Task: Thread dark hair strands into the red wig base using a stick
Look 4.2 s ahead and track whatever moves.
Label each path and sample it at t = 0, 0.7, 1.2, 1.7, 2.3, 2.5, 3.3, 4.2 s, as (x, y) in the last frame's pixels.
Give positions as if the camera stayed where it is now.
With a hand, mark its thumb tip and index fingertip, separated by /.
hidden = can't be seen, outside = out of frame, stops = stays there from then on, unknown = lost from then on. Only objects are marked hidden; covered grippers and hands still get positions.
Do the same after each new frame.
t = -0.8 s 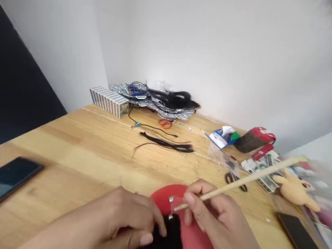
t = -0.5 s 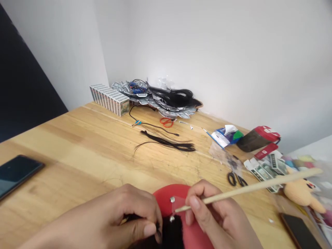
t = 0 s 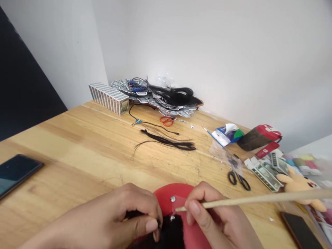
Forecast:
long wooden stick: (254, 200) (256, 192) (259, 198) (242, 186) (236, 183) (249, 186) (253, 193) (258, 199)
small looped lock of dark hair: (157, 227) (149, 196) (149, 195) (153, 195) (155, 203) (153, 203) (150, 215) (152, 204)
left hand: (165, 220)/(155, 246) (153, 186)/(154, 205) (153, 185)/(152, 205) (157, 187)/(153, 204) (159, 196)/(154, 215) (159, 194)/(151, 211) (156, 206)/(144, 223) (154, 194)/(143, 210)
right hand: (186, 197)/(187, 221) (186, 195)/(187, 228) (184, 197)/(184, 226) (182, 195)/(183, 226) (180, 197)/(187, 225) (180, 198)/(185, 227) (184, 197)/(185, 225) (184, 200)/(183, 227)

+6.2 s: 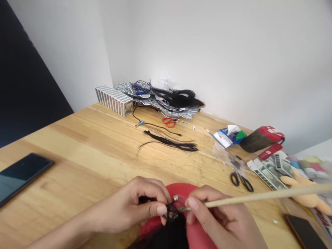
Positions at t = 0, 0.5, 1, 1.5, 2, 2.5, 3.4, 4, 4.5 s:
long wooden stick: (254, 197) (258, 202) (259, 203) (257, 198) (256, 195) (257, 199) (256, 190) (255, 200) (254, 194)
small looped lock of dark hair: (171, 212) (168, 198) (167, 193) (169, 195) (170, 198) (169, 196) (169, 195) (164, 192) (161, 191)
left hand: (174, 207)/(166, 229) (170, 196)/(163, 214) (166, 193)/(160, 211) (168, 192)/(162, 209) (170, 194)/(167, 212) (171, 194)/(165, 211) (170, 193)/(163, 211) (162, 184)/(155, 201) (162, 183)/(155, 200)
right hand: (188, 195)/(189, 223) (192, 195)/(189, 219) (193, 194)/(190, 218) (190, 193)/(189, 217) (189, 193)/(189, 221) (196, 189)/(193, 213) (192, 191)/(191, 220) (189, 193)/(187, 216) (187, 194)/(185, 218)

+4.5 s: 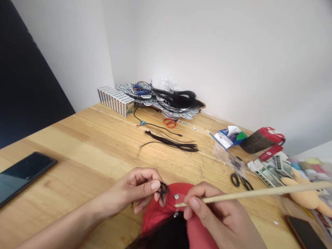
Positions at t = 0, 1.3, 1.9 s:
long wooden stick: (254, 194) (237, 180) (255, 183)
small looped lock of dark hair: (163, 190) (166, 197) (161, 179)
left hand: (163, 182)/(157, 199) (169, 190)/(159, 203) (160, 173)/(155, 187)
right hand: (188, 193)/(186, 216) (187, 191)/(191, 214) (192, 186)/(193, 207)

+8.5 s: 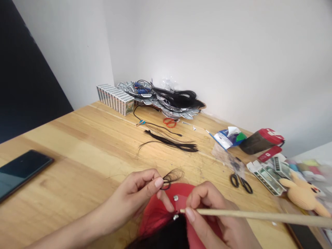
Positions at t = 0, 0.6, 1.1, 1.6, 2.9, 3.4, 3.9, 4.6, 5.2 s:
long wooden stick: (256, 216) (258, 199) (259, 192) (256, 188) hidden (251, 185) (256, 188) (259, 194) (264, 196)
small looped lock of dark hair: (168, 181) (168, 208) (160, 207) hidden (120, 189) (153, 208) (153, 220) (155, 223) (153, 213)
left hand: (167, 178)/(161, 199) (170, 198)/(154, 219) (178, 208)/(159, 223) (168, 213)/(166, 228) (150, 214)/(157, 224) (155, 201)/(142, 218) (163, 215)/(173, 221) (163, 217)/(172, 225) (159, 205)/(164, 218)
right hand: (189, 203)/(190, 216) (188, 200)/(196, 217) (187, 197)/(195, 216) (186, 196)/(194, 213) unknown

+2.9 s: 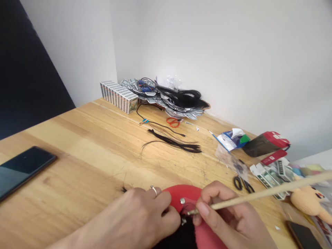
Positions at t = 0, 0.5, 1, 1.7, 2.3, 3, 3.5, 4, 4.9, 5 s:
long wooden stick: hidden (267, 193) (271, 196) (275, 203) (280, 205) (284, 213) (266, 204) (251, 194) (263, 199) (262, 198)
small looped lock of dark hair: (124, 190) (161, 212) (163, 225) (164, 228) (162, 218) (159, 188) (160, 186) (159, 182) (158, 193) (158, 197)
left hand: (155, 216)/(163, 227) (164, 205)/(150, 222) (174, 221)/(181, 225) (174, 223)/(180, 230) (169, 210)/(172, 222) (159, 176)/(153, 194) (162, 173)/(164, 192) (162, 171)/(158, 190) (159, 180)/(158, 201) (157, 184)/(160, 206)

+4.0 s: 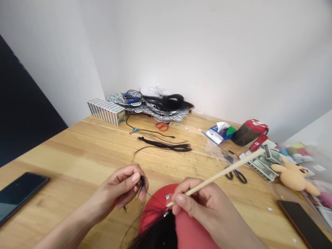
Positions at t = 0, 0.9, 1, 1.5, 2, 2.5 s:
long wooden stick: (216, 177) (226, 179) (225, 179) (218, 180) (208, 174) (203, 171)
small looped lock of dark hair: (141, 183) (137, 192) (135, 194) (135, 188) (143, 183) (145, 186)
left hand: (142, 172)/(141, 190) (137, 180)/(139, 199) (134, 183)/(138, 201) (133, 178)/(137, 196) (143, 173)/(141, 191) (146, 177)/(142, 194)

